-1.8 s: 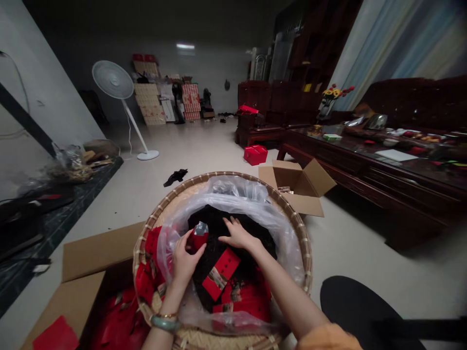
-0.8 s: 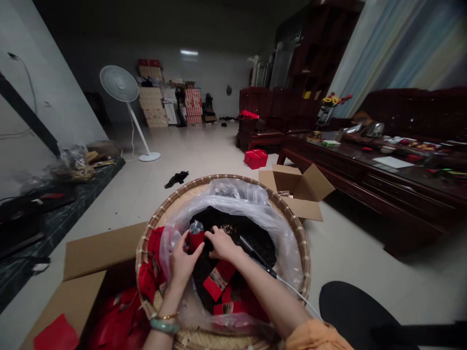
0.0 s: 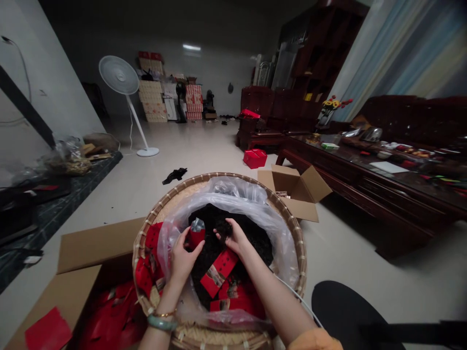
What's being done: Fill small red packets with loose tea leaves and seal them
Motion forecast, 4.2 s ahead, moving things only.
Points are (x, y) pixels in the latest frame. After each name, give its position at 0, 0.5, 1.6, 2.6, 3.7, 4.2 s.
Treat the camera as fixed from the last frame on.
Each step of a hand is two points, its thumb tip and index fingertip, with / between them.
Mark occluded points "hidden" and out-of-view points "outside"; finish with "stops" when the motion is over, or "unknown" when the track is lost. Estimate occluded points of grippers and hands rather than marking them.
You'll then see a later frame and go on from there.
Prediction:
small red tea packet: (196, 234) (201, 235) (208, 235) (207, 237) (206, 236) (213, 251)
handful of dark tea leaves: (223, 228) (222, 225) (214, 221) hidden hidden hidden
left hand: (201, 240)/(190, 227) (204, 241)/(196, 226) (213, 239)/(206, 225) (215, 237)/(201, 225) (209, 232)/(209, 223) (212, 235)/(206, 236)
right hand: (225, 220)/(221, 220) (228, 217)/(222, 216) (219, 220)/(211, 213) (218, 229)/(212, 223) (219, 235)/(211, 235) (218, 235)/(218, 230)

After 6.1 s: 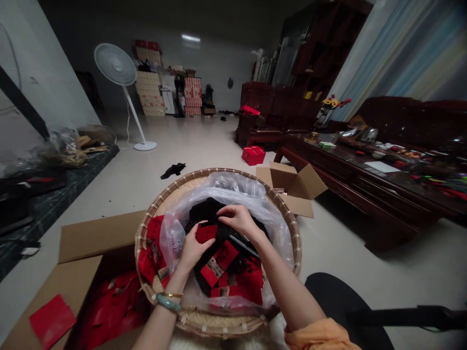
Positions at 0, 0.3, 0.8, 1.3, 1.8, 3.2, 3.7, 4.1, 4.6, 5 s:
small red tea packet: (206, 234) (207, 233) (205, 235) (205, 234) (208, 243) (215, 240) (214, 247) stops
black handheld heat sealer: (239, 242) (239, 242) (239, 242) (239, 242) hidden (227, 228) (227, 228) (226, 227) (225, 230) (224, 231)
left hand: (214, 239)/(207, 222) (215, 239)/(208, 221) (215, 240)/(209, 228) (213, 238)/(207, 227) (208, 228)/(210, 234) (224, 238)/(221, 236) (219, 233)/(221, 232) (222, 233)/(223, 235) (216, 221)/(219, 224) (215, 222)/(218, 224)
right hand: (220, 220)/(215, 217) (213, 226)/(205, 223) (210, 225)/(204, 225) (225, 221)/(214, 217) (213, 228)/(212, 228) (227, 232)/(223, 226) (229, 233)/(225, 226) (227, 232)/(224, 225) (223, 234)/(219, 228) (222, 235)/(218, 229)

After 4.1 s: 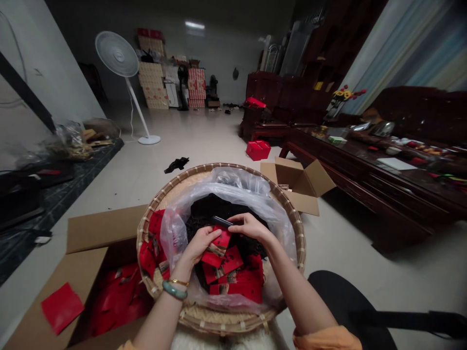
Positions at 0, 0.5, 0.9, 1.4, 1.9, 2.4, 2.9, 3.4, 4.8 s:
small red tea packet: (217, 247) (214, 248) (214, 248) (210, 251) (213, 258) (217, 268) (220, 278) (223, 271) (204, 265)
black handheld heat sealer: (228, 225) (226, 228) (226, 229) (220, 230) (224, 236) (229, 247) (231, 255) (235, 250) (214, 242)
left hand: (223, 231)/(224, 232) (217, 219)/(220, 221) (217, 219)/(219, 221) (211, 222)/(214, 223) (215, 227)/(217, 228) (219, 234)/(222, 236) (222, 242)/(226, 243) (226, 237)/(229, 238) (205, 234)/(208, 233)
right hand: (229, 230)/(226, 223) (225, 231)/(221, 225) (224, 232)/(219, 226) (219, 234)/(216, 228) (222, 239)/(218, 233) (227, 248)/(223, 242) (232, 256)/(227, 249) (234, 251)/(231, 244) (214, 246)/(211, 240)

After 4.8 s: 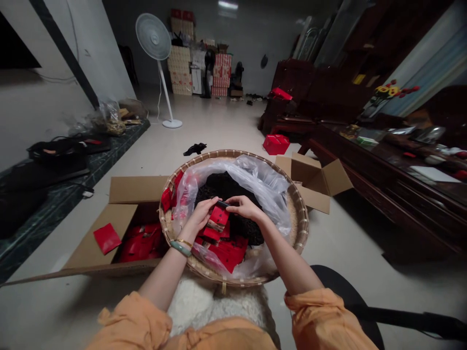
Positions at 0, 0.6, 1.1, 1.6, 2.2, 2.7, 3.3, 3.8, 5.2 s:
small red tea packet: (216, 223) (214, 222) (220, 222) (227, 217) (221, 209) (227, 208) (222, 201) (220, 202) (229, 207)
black handheld heat sealer: (226, 206) (224, 205) (232, 206) (238, 204) (246, 203) (241, 235) (241, 229) (254, 229) (260, 224)
left hand: (219, 199)/(221, 200) (218, 199)/(220, 200) (225, 198)/(227, 199) (236, 212)/(235, 209) (230, 205)/(229, 203) (231, 192)/(230, 198) (218, 185)/(220, 191) (217, 187)/(216, 191) (228, 191)/(228, 198)
right hand: (226, 210)/(223, 206) (224, 210)/(221, 206) (230, 209)/(228, 205) (237, 208)/(235, 202) (247, 208)/(242, 205) (234, 199)/(235, 199) (237, 222)/(239, 207) (256, 244)/(252, 223) (265, 239)/(263, 228)

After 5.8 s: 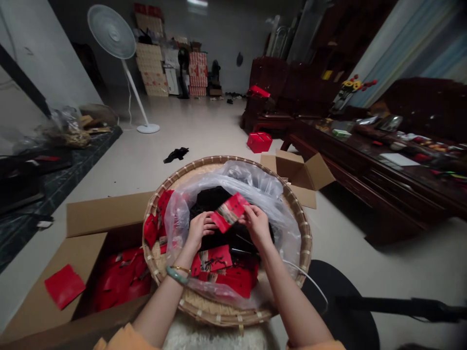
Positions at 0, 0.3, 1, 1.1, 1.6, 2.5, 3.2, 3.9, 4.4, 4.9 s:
small red tea packet: (228, 212) (137, 232) hidden hidden hidden hidden hidden hidden hidden hidden
small red tea packet: (212, 260) (212, 260) (228, 221) (231, 222) (232, 232) (234, 222) (235, 219) (220, 214) (219, 214) (217, 216)
left hand: (211, 211)/(215, 213) (224, 235)/(222, 234) (219, 217)/(220, 212) (222, 219)/(223, 214) (221, 223)/(222, 218) (221, 222)/(226, 222) (213, 211)/(215, 207) (214, 220)/(209, 205) stops
right hand: (240, 205)/(239, 209) (225, 205)/(223, 204) (244, 228)/(240, 223) (240, 225)/(241, 211) (232, 230)/(226, 215) (230, 226)/(224, 229) (234, 219)/(224, 222) (233, 225)/(232, 209) (232, 236)/(226, 219) (235, 226)/(230, 217)

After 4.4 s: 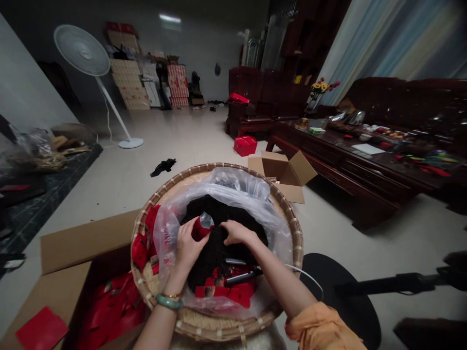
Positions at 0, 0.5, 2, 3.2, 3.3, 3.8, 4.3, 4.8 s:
small red tea packet: (202, 227) (203, 228) (211, 227) (213, 234) (216, 230) (219, 238) (205, 233) (210, 235)
handful of dark tea leaves: (221, 233) (224, 230) (221, 216) hidden hidden hidden hidden hidden
left hand: (207, 231)/(200, 218) (207, 232)/(201, 219) (217, 230)/(208, 216) (221, 234)/(207, 218) (223, 236)/(212, 219) (226, 244)/(224, 234) (213, 234)/(208, 227) (217, 238)/(213, 229)
right hand: (226, 244)/(219, 228) (227, 234)/(222, 226) (226, 217)/(218, 205) (220, 233)/(218, 230) (225, 225)/(223, 227) (225, 231)/(230, 237) (236, 228)/(226, 223) (233, 232)/(229, 227)

